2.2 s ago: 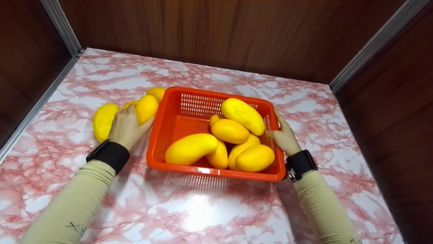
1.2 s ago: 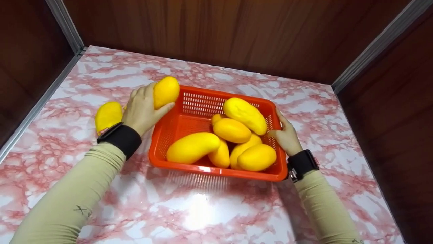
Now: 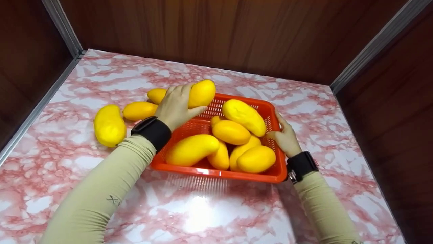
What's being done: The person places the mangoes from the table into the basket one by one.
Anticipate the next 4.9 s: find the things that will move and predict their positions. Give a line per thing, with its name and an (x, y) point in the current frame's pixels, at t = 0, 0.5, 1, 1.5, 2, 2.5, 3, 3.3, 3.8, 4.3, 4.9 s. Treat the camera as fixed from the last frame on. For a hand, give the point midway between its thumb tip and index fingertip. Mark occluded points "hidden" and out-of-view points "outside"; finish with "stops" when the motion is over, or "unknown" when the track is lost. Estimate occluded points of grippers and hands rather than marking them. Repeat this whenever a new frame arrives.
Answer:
small orange-yellow mango: (200, 95) (200, 94) (207, 98) (206, 110) (206, 121) (205, 123) (205, 125) (205, 126) (206, 127) (205, 126) (196, 129)
left hand: (203, 94) (203, 94) (209, 98) (204, 110) (204, 117) (204, 119) (204, 120) (204, 122) (206, 122) (203, 120) (198, 109)

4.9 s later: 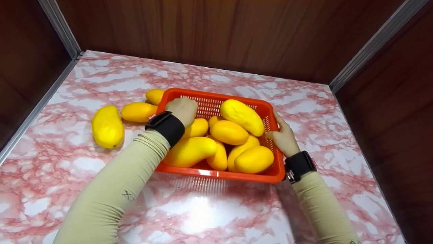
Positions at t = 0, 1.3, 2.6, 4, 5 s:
large bright yellow mango: (108, 127) (108, 127) (114, 125) (111, 120) (108, 114)
left hand: (195, 110) (154, 101) (120, 112) (116, 121) (112, 115)

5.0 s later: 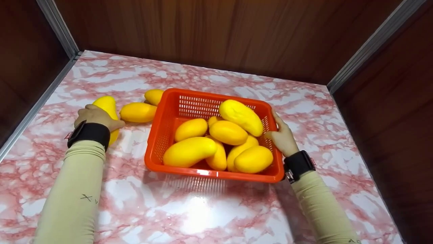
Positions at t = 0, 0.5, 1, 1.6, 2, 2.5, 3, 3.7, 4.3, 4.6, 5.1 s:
large bright yellow mango: (108, 114) (112, 105) (120, 90) (139, 76) (156, 69) (178, 80) (191, 95) (194, 108) stops
left hand: (111, 116) (113, 103) (122, 92) (140, 78) (155, 70) (176, 80) (191, 95) (193, 107) (193, 108) (192, 108) (188, 108)

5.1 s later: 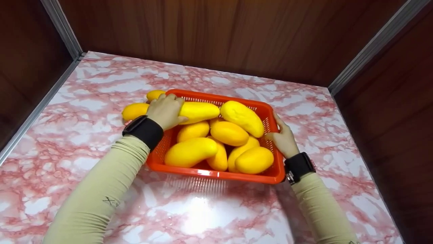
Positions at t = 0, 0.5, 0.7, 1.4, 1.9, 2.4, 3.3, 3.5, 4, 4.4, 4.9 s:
small orange-yellow mango: (135, 112) (135, 112) (135, 112) (135, 112) (149, 112) (149, 112) (151, 111) (151, 110) (152, 109) (151, 108) (151, 104)
left hand: (189, 109) (173, 105) (167, 102) (151, 105) (153, 109) (152, 110) (149, 111) (149, 111) (147, 111) (145, 110) (146, 107)

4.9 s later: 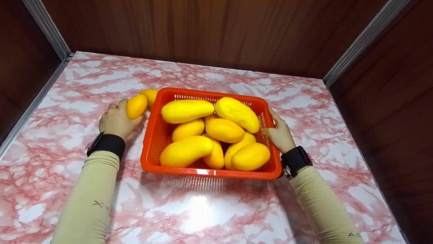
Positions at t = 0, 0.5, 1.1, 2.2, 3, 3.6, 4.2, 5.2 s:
small orange-yellow mango: (136, 107) (136, 97) (145, 95) (180, 108) (184, 122) (183, 127) (180, 130) (178, 130)
left hand: (138, 107) (139, 97) (148, 92) (183, 106) (186, 120) (183, 125) (180, 119) (153, 95)

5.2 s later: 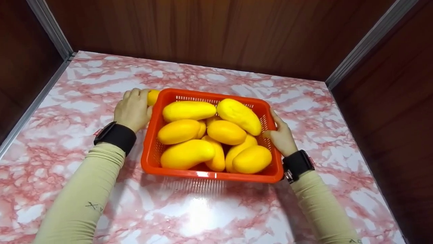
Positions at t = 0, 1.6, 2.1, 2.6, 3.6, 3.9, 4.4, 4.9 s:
small orange-yellow mango: (152, 97) (155, 97) (155, 99) (154, 100) (154, 87) (169, 90) (184, 99) (196, 107)

